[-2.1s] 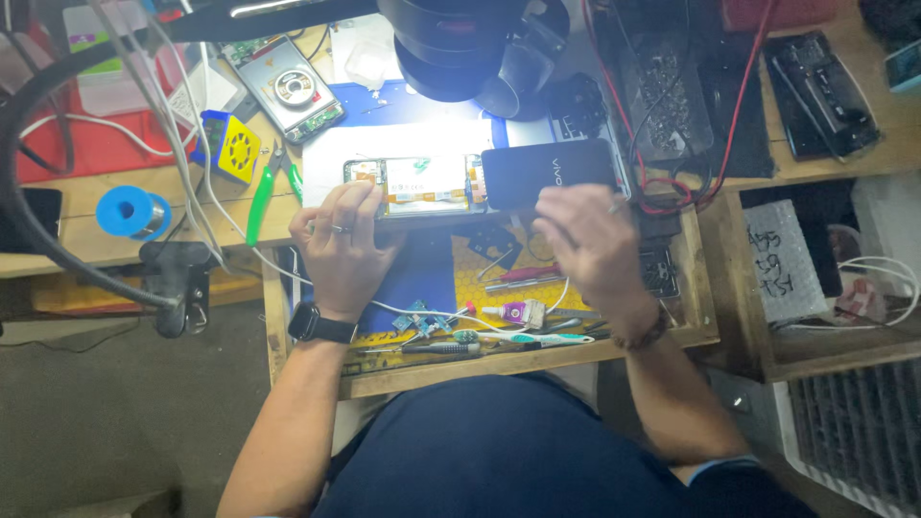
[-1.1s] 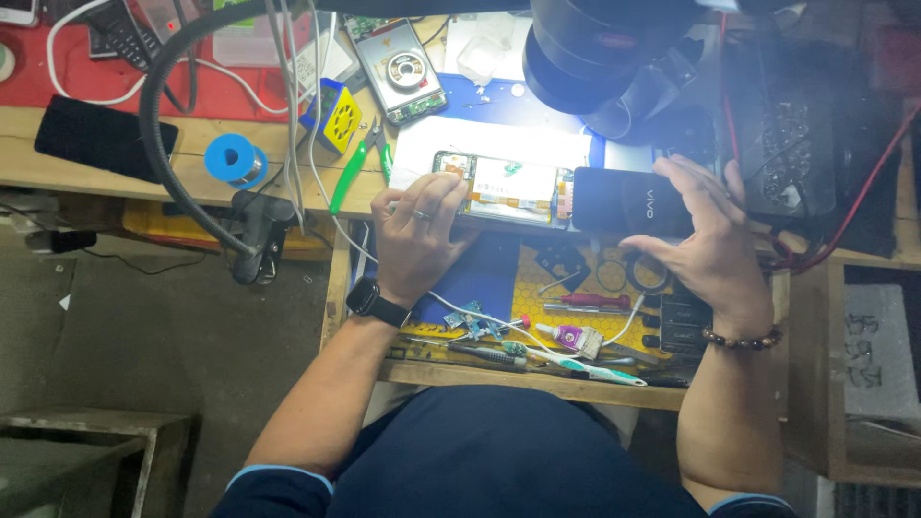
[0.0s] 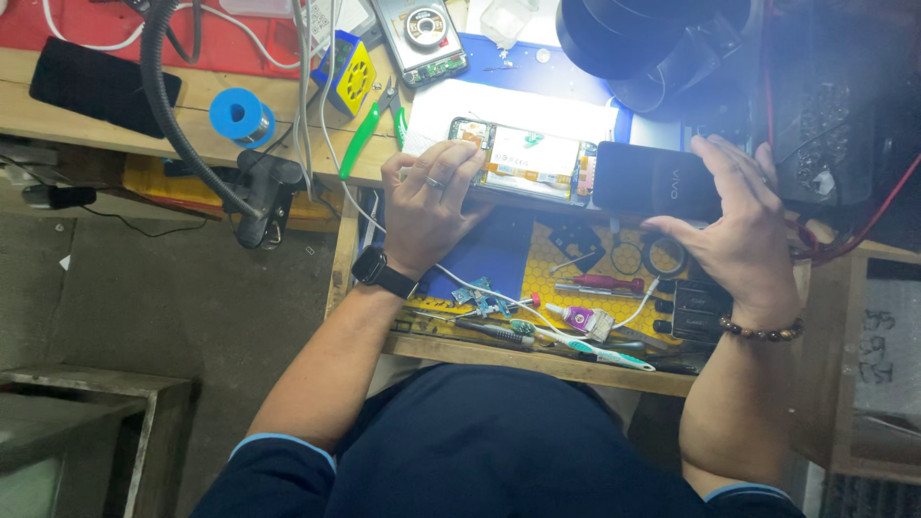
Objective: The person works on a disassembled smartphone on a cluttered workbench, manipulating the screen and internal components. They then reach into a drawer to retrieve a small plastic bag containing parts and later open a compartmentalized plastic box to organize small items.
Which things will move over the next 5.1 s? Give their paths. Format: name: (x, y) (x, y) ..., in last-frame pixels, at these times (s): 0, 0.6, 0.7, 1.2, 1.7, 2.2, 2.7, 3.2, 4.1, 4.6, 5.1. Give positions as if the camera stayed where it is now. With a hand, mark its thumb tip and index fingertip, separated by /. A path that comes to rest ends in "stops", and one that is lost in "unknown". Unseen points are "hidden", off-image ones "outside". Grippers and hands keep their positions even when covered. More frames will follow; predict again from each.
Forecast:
black smartphone display panel: (659, 183) (654, 185) (653, 186) (648, 187) (646, 191) (647, 190) (652, 190) (649, 187) (603, 180) stops
left hand: (492, 202)/(480, 157) (485, 205)/(475, 159) (484, 205)/(475, 160) (490, 204)/(469, 167) (487, 207)/(465, 169) (487, 209)/(464, 171) (479, 214)/(467, 170) (484, 209)/(472, 165) stops
right hand: (644, 229)/(693, 143) (637, 229)/(690, 140) (635, 230)/(690, 140) (632, 232)/(686, 142) (629, 236)/(683, 146) (630, 239)/(697, 148) (628, 238)/(707, 151) (625, 234)/(706, 142) (581, 230)/(655, 137) stops

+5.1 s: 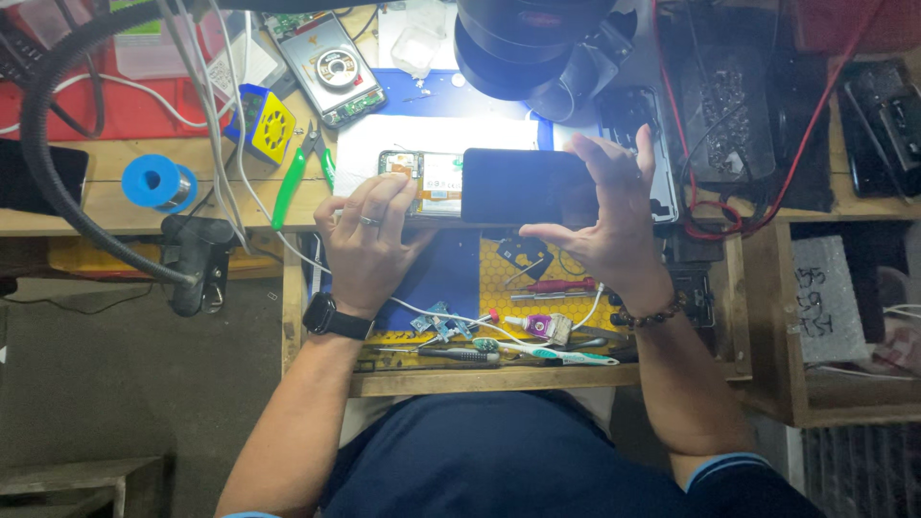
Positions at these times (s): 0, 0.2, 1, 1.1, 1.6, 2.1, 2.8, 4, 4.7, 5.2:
black smartphone display panel: (534, 187) (539, 188) (583, 192) (586, 190) (587, 187) stops
left hand: (435, 226)/(413, 185) (433, 226)/(412, 186) (429, 232)/(409, 189) (433, 225)/(410, 189) (436, 227)/(414, 187) (439, 245)/(412, 189) (428, 220)/(412, 183) (438, 221)/(418, 184) (426, 219)/(414, 187) (426, 219)/(414, 193)
right hand: (522, 236)/(576, 139) (526, 241)/(579, 138) (575, 238)/(618, 136) (576, 235)/(619, 136) (582, 228)/(617, 136) (577, 238)/(621, 134) (470, 281)/(461, 254) (448, 222)/(454, 213) (446, 221)/(457, 217) (444, 224)/(460, 231)

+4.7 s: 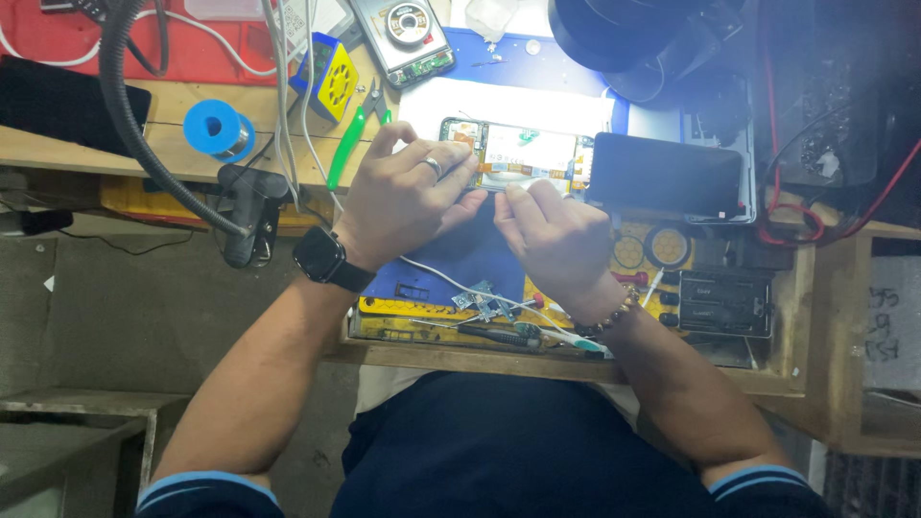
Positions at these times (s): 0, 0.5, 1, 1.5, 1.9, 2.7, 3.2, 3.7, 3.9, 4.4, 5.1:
black smartphone display panel: (666, 176) (666, 176) (666, 176) (644, 180) stops
left hand: (478, 194)/(470, 159) (479, 194)/(470, 165) (472, 192)/(465, 165) (464, 194)/(456, 168) (461, 196)/(454, 170) (467, 198)/(460, 170) stops
right hand: (500, 198)/(511, 195) (497, 201)/(513, 210) (502, 214)/(508, 196) (637, 233)/(684, 128) (636, 229)/(691, 123) (637, 234)/(713, 119) (639, 233)/(720, 125) stops

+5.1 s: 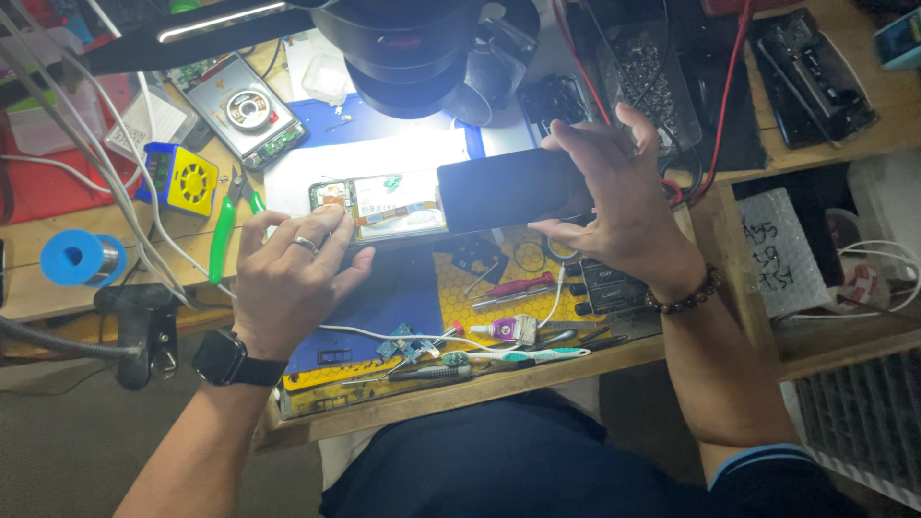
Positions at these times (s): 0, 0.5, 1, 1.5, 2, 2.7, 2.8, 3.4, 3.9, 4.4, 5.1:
black smartphone display panel: (515, 189) (503, 194) (504, 191) (502, 191) (511, 188) (511, 184) (510, 183) (511, 183) (511, 183) (511, 186) (479, 193)
left hand: (367, 250)/(348, 221) (358, 257)/(346, 218) (362, 248)/(347, 217) (356, 243)/(344, 229) (353, 244)/(344, 226) (344, 250)/(337, 231) (343, 250)/(336, 232) (344, 254)/(335, 234) (343, 252)/(334, 236) (342, 254)/(335, 236) (356, 245)/(345, 230)
right hand: (528, 231)/(554, 126) (540, 218)/(559, 119) (547, 217)/(566, 117) (542, 217)/(562, 117) (526, 232)/(550, 126) (517, 232)/(543, 127) (516, 232)/(543, 127) (516, 230)/(540, 128) (516, 236)/(539, 130) (518, 237)/(538, 127) (509, 217)/(520, 162)

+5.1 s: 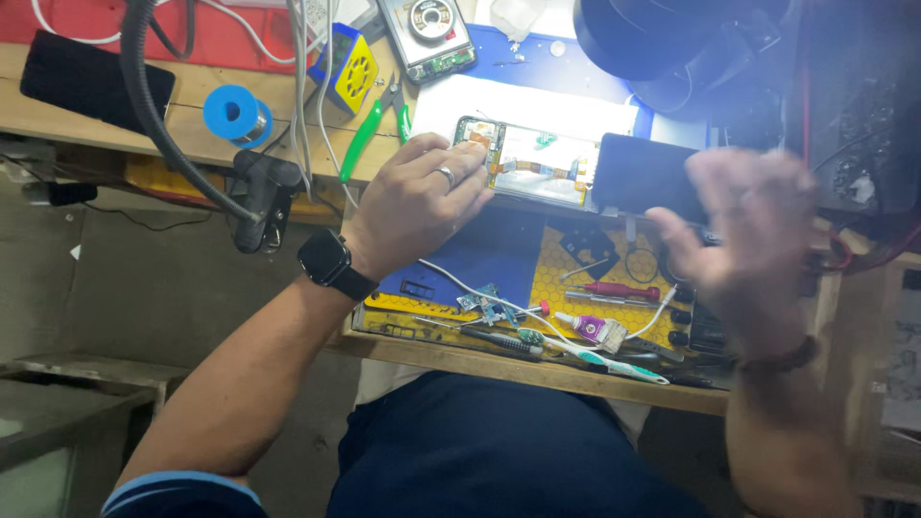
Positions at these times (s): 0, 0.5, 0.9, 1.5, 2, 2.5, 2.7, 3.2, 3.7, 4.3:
right hand: (649, 219)/(698, 165) (531, 228)/(524, 208) (538, 224)/(528, 204) (524, 225)/(520, 207) (525, 224)/(522, 205) (523, 224)/(521, 205) (522, 223)/(520, 206) (517, 228)/(510, 204) (511, 221)/(510, 205) (511, 219)/(509, 205)

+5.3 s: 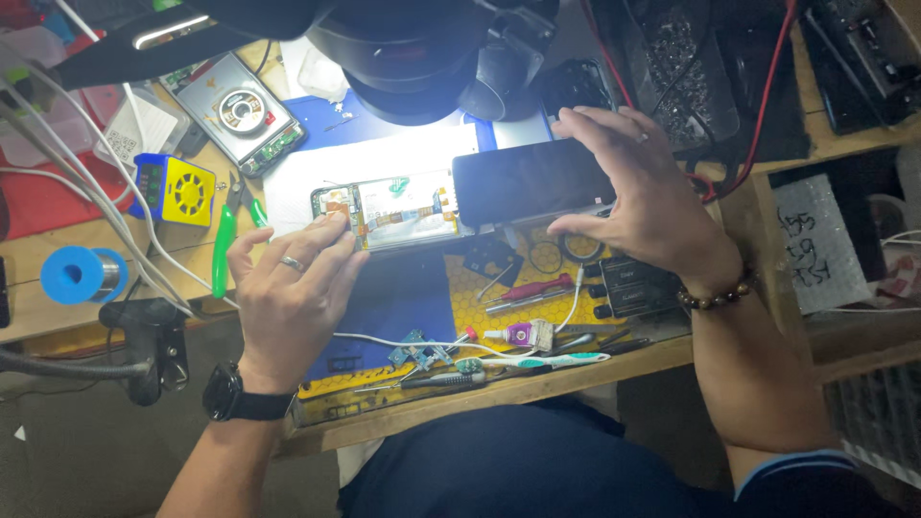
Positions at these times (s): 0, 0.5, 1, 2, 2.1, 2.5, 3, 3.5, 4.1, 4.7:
left hand: (359, 254)/(354, 242) (352, 268)/(346, 256) (348, 273)/(338, 258) (344, 269)/(338, 257) (347, 267)/(339, 256) (351, 264)/(346, 253) stops
right hand: (548, 236)/(562, 115) (570, 245)/(615, 164) (550, 266)/(585, 213) (556, 245)/(613, 171) (553, 252)/(608, 180) (544, 252)/(597, 189) (542, 260)/(586, 173) (553, 256)/(603, 189) (536, 264)/(579, 194) (539, 273)/(575, 209)

